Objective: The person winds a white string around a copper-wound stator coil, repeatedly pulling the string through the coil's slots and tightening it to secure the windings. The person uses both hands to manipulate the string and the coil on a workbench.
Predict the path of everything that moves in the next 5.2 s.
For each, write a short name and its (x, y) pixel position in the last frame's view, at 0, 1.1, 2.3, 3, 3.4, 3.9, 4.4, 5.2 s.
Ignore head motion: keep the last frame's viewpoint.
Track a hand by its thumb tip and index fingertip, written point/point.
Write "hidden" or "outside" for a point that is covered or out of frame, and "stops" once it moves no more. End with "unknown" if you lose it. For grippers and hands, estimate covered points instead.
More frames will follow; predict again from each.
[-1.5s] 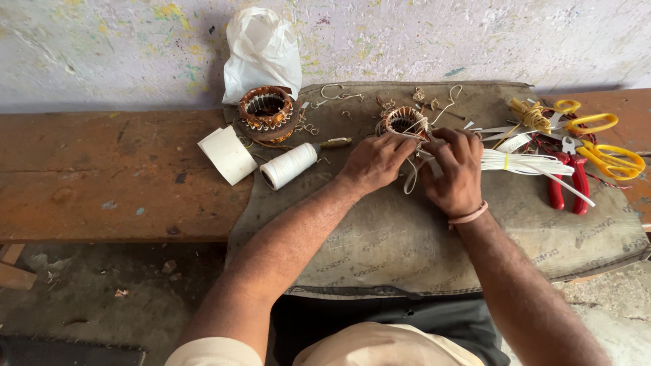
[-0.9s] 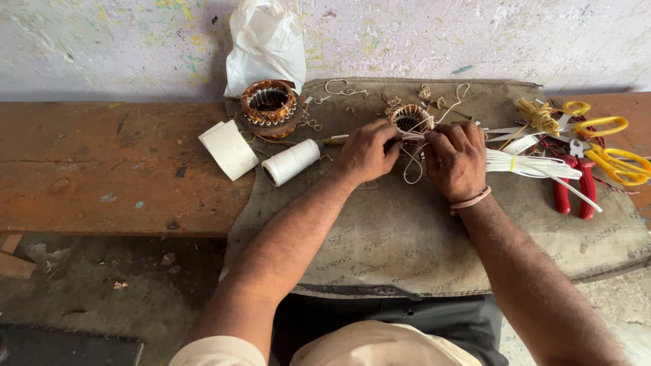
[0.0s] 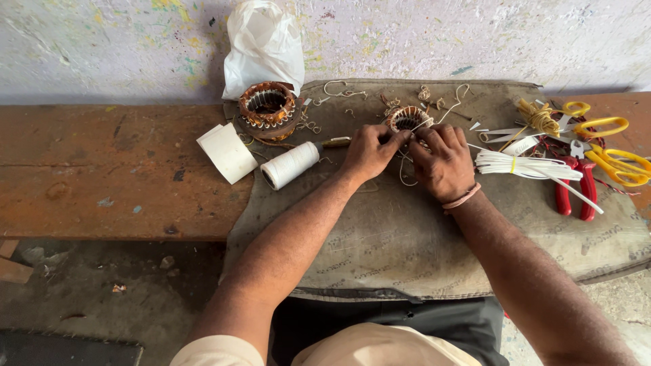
white lacing string: (409, 153) (408, 153) (410, 153) (407, 154) (402, 160) (403, 157) (403, 154) (410, 98)
left hand: (407, 134)/(396, 148) (403, 141)/(396, 135) (400, 131)/(396, 147) (399, 132)/(395, 146) (396, 134)/(402, 119) (401, 142)/(408, 124) (399, 141)/(402, 134) (400, 140)/(397, 136)
right hand: (417, 161)/(411, 141) (421, 147)/(417, 138) (419, 150)/(408, 135) (413, 155)/(406, 137) (407, 156)/(407, 141) (406, 158)/(406, 144) (409, 152)/(405, 139) (407, 70)/(409, 71)

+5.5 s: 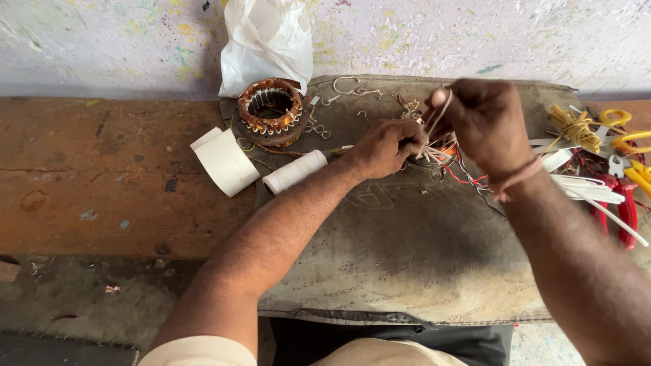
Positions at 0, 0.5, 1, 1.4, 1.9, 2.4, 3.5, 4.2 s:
white lacing string: (438, 115) (419, 163) (416, 166) (406, 177) (451, 119) (437, 127) (443, 126) (429, 145)
right hand: (434, 92)/(429, 105) (400, 190)/(401, 183) (384, 217)/(386, 209) (447, 135)/(439, 119) (493, 57)/(493, 47) (456, 105)/(449, 103) (452, 97)/(445, 118) (432, 92)/(436, 113)

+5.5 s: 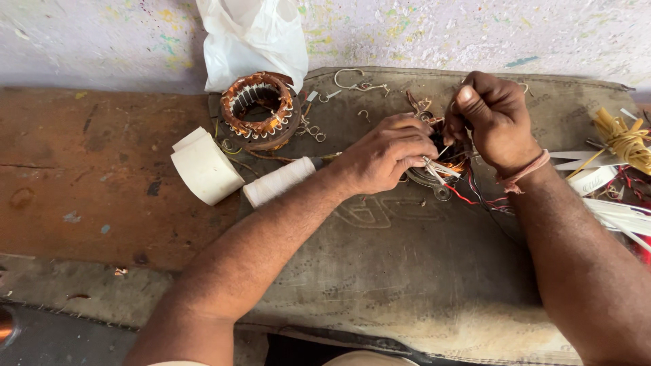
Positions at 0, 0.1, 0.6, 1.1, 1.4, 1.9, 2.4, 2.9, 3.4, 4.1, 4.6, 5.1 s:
white lacing string: (444, 150) (443, 151) (444, 151) (448, 149) (447, 150) (448, 149) (448, 149) (463, 118) (474, 128) (470, 125) (476, 128) (476, 125)
left hand: (422, 163)/(434, 155) (422, 164)/(432, 158) (427, 166)/(433, 160) (426, 166)/(433, 159) (427, 162)/(437, 157) (426, 157)/(434, 154) (435, 180)/(432, 157) (436, 174)/(424, 158) (426, 177)/(435, 150) (431, 166)/(425, 157) (431, 154)/(423, 149) (435, 159)/(432, 153)
right hand: (461, 88)/(460, 111) (462, 86)/(459, 111) (458, 83)/(457, 108) (471, 71)/(469, 101) (475, 73)/(470, 103) (490, 69)/(483, 102) (489, 72)/(476, 104) (436, 178)/(439, 191) (408, 217)/(423, 213) (403, 221)/(422, 222) (402, 221)/(422, 222) (399, 220)/(417, 218)

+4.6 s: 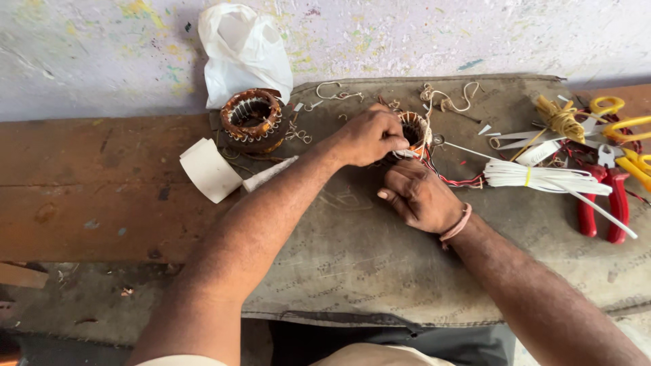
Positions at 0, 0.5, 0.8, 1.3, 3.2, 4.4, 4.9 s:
white lacing string: (430, 112) (430, 109) (427, 109) (430, 104) (456, 178) (463, 208) (468, 208)
left hand: (404, 144)/(398, 142) (407, 147)/(405, 143) (392, 151)/(401, 137) (392, 154)/(401, 145) (392, 184)/(399, 184) (399, 186)/(398, 184) (397, 179)/(396, 181)
right hand: (382, 196)/(399, 194) (379, 195)/(394, 191) (388, 190)/(401, 189) (386, 189)/(398, 189) outside (402, 222)/(386, 207) (387, 199)/(394, 195)

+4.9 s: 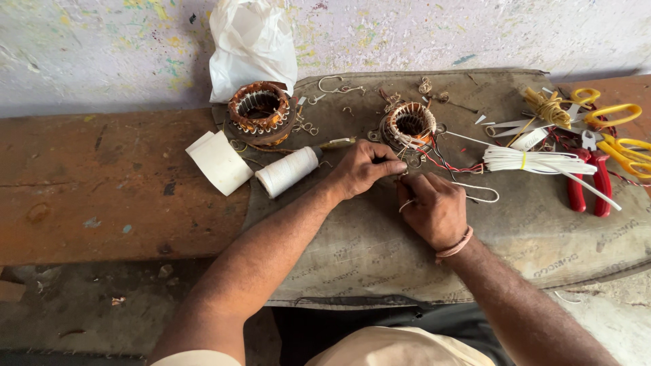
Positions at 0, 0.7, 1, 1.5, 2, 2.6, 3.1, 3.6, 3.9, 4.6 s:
white lacing string: (470, 189) (454, 188) (436, 201) (406, 188) (428, 213) (426, 205) (422, 204) (413, 220) (413, 217) (414, 203)
left hand: (402, 168)/(400, 171) (400, 169)/(394, 170) (395, 156)/(390, 158) (395, 162)/(395, 164) (394, 161)/(393, 161) (385, 163)/(382, 164) (385, 163)/(382, 163) (386, 165)/(387, 160) stops
right hand: (397, 185)/(405, 180) (420, 214)/(425, 213) (434, 183)/(440, 176) (412, 216)/(410, 204) (429, 194)/(433, 189) (420, 177)/(424, 170) (421, 168)/(428, 164) (401, 177)/(390, 154) (413, 181)/(408, 163) (409, 131)/(400, 130)

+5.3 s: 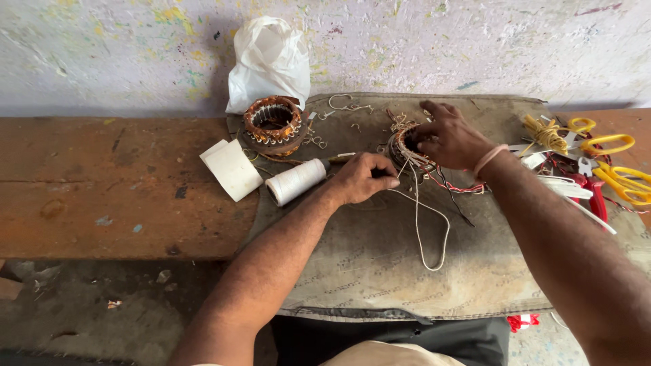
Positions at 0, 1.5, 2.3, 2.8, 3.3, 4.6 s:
white lacing string: (418, 213) (434, 164) (448, 165) (413, 206) (409, 206) (406, 211)
left hand: (396, 185)/(393, 179) (398, 169)/(407, 147) (404, 163)/(401, 161) (408, 166)/(405, 160) (401, 164)/(406, 158) (407, 171)/(405, 160)
right hand: (418, 149)/(408, 138) (450, 130)/(447, 137) (446, 138)/(445, 151) (410, 200)/(411, 192) (409, 198)/(413, 192) (409, 203)/(412, 196)

